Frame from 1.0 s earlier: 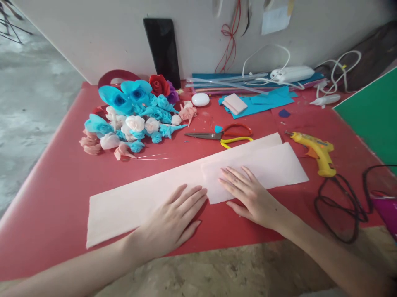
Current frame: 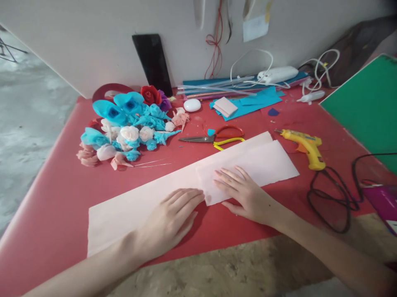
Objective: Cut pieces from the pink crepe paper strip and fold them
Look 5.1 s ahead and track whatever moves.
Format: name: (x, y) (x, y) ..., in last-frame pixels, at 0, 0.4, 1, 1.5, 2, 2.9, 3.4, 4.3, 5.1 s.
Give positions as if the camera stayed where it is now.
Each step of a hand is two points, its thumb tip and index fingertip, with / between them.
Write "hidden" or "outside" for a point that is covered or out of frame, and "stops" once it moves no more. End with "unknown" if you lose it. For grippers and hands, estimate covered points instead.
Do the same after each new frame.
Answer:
shorter pink crepe paper piece: (246, 171) (252, 168) (239, 181) (210, 194) (210, 196) (213, 192) (209, 194) (206, 197) (198, 215)
long pink crepe paper strip: (177, 185) (177, 185) (177, 185) (177, 185) (177, 185) (177, 185) (177, 185) (177, 185) (179, 198)
left hand: (194, 211)/(208, 198) (206, 193)/(217, 189) (189, 208)/(206, 204) (155, 221)/(175, 218) (159, 219)/(175, 209) (198, 200)/(199, 204) (235, 179)/(248, 163) (236, 180)/(249, 167) (227, 211)/(244, 200)
right hand: (226, 198)/(213, 183) (225, 197)/(213, 181) (219, 200)/(202, 193) (181, 230)/(174, 203) (217, 208)/(220, 176) (239, 195)/(242, 165) (240, 196)/(245, 166) (274, 225)/(260, 198) (263, 189)/(249, 175)

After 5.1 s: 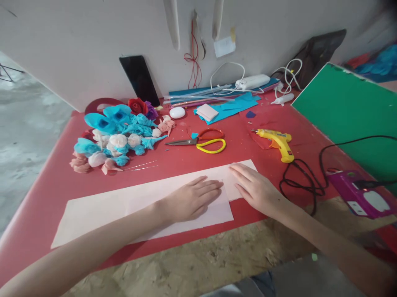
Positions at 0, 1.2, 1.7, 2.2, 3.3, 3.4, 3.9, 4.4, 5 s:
shorter pink crepe paper piece: (180, 210) (178, 208) (175, 198) (172, 177) (175, 186) (176, 187) (168, 171) (204, 168) (224, 193)
left hand: (208, 205)/(223, 194) (209, 194)/(225, 178) (213, 162)/(210, 162) (194, 120)/(195, 123) (183, 131)/(179, 146) (182, 134)/(180, 149) (156, 118)/(158, 130) (160, 155)/(168, 159) (177, 168)/(185, 181)
right hand: (238, 183)/(227, 171) (219, 188)/(225, 191) (215, 165)/(219, 170) (196, 120)/(194, 131) (186, 135)/(191, 142) (187, 140)/(192, 149) (192, 115)/(188, 121) (183, 133)/(193, 146) (178, 153)/(185, 163)

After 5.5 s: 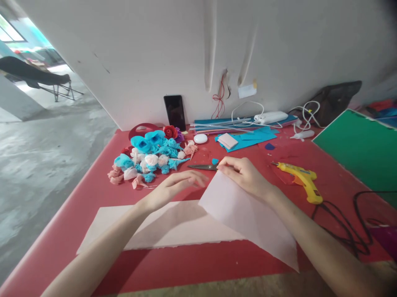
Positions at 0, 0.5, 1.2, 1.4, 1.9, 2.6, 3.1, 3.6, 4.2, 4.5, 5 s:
shorter pink crepe paper piece: (248, 214) (245, 201) (239, 214) (231, 209) (234, 196) (227, 184) (217, 167) (211, 173) (211, 175) (216, 160) (220, 163)
left hand: (198, 180)/(205, 192) (198, 189)/(195, 206) (219, 188)/(206, 199) (215, 184)/(207, 192) (224, 190)/(227, 195) (220, 183)/(220, 190) (206, 166)/(209, 167) (201, 164)/(202, 166) (181, 149)/(206, 151) (201, 168)/(209, 157) (210, 174)/(209, 160)
right hand: (219, 167)/(222, 176) (225, 155)/(228, 164) (216, 179)/(220, 183) (224, 170)/(230, 175) (231, 151)/(231, 156) (222, 163)/(217, 160) (223, 165)/(215, 160) (226, 164)/(222, 167) (239, 158)/(230, 159) (251, 151)/(236, 152) (237, 157)/(229, 143)

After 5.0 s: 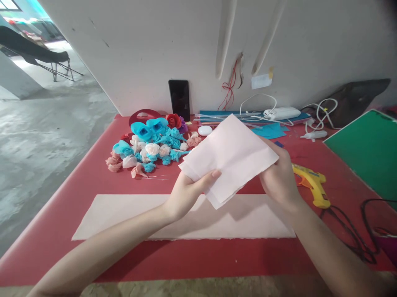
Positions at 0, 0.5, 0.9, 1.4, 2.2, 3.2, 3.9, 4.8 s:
shorter pink crepe paper piece: (228, 158) (229, 158) (229, 160) (222, 157) (223, 162) (226, 164) (226, 164) (211, 214)
left hand: (217, 169)/(215, 154) (218, 173)/(220, 163) (217, 173)/(220, 166) (214, 167)/(215, 155) (214, 169)/(215, 160) (213, 169)/(217, 160) (213, 171)/(215, 162) (214, 167)/(204, 183)
right hand: (248, 153)/(242, 136) (249, 149)/(243, 136) (248, 148)/(242, 136) (245, 150)/(241, 128) (249, 146)/(251, 142) (255, 157)/(246, 137) (255, 141)/(240, 144) (240, 185)/(237, 200)

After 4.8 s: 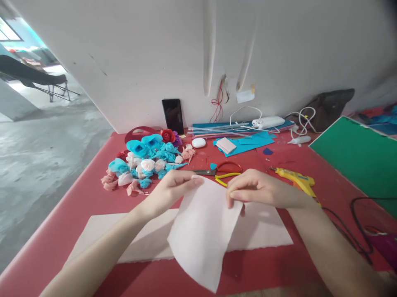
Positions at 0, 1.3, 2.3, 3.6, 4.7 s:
shorter pink crepe paper piece: (205, 227) (227, 208) (242, 202) (226, 204) (203, 203)
left hand: (205, 180)/(197, 196) (211, 188)/(218, 196) (208, 187)/(206, 197) (214, 184)/(208, 183) (208, 177)/(202, 179)
right hand: (229, 196)/(229, 211) (213, 181)/(221, 194) (221, 172)/(231, 186) (225, 167)/(236, 182) (230, 181)/(231, 195)

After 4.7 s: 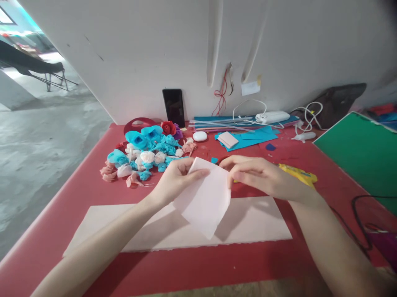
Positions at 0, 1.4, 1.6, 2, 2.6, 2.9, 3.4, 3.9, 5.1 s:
shorter pink crepe paper piece: (204, 196) (212, 163) (215, 164) (221, 179) (222, 187) (223, 190) (223, 202) (233, 219) (232, 205)
left hand: (209, 170)/(204, 173) (205, 165)/(206, 164) (202, 165)/(203, 167) (193, 172)/(200, 172) (192, 176)/(199, 179) (192, 179)/(197, 182) (196, 172)/(201, 193) (212, 189)/(214, 206) (208, 185)/(213, 200)
right hand: (233, 174)/(233, 189) (224, 167)/(215, 158) (228, 164)/(218, 155) (234, 162)/(227, 164) (238, 170)/(233, 173) (238, 170)/(234, 174) (244, 174)/(237, 189) (222, 190)/(223, 215) (234, 189)/(242, 191)

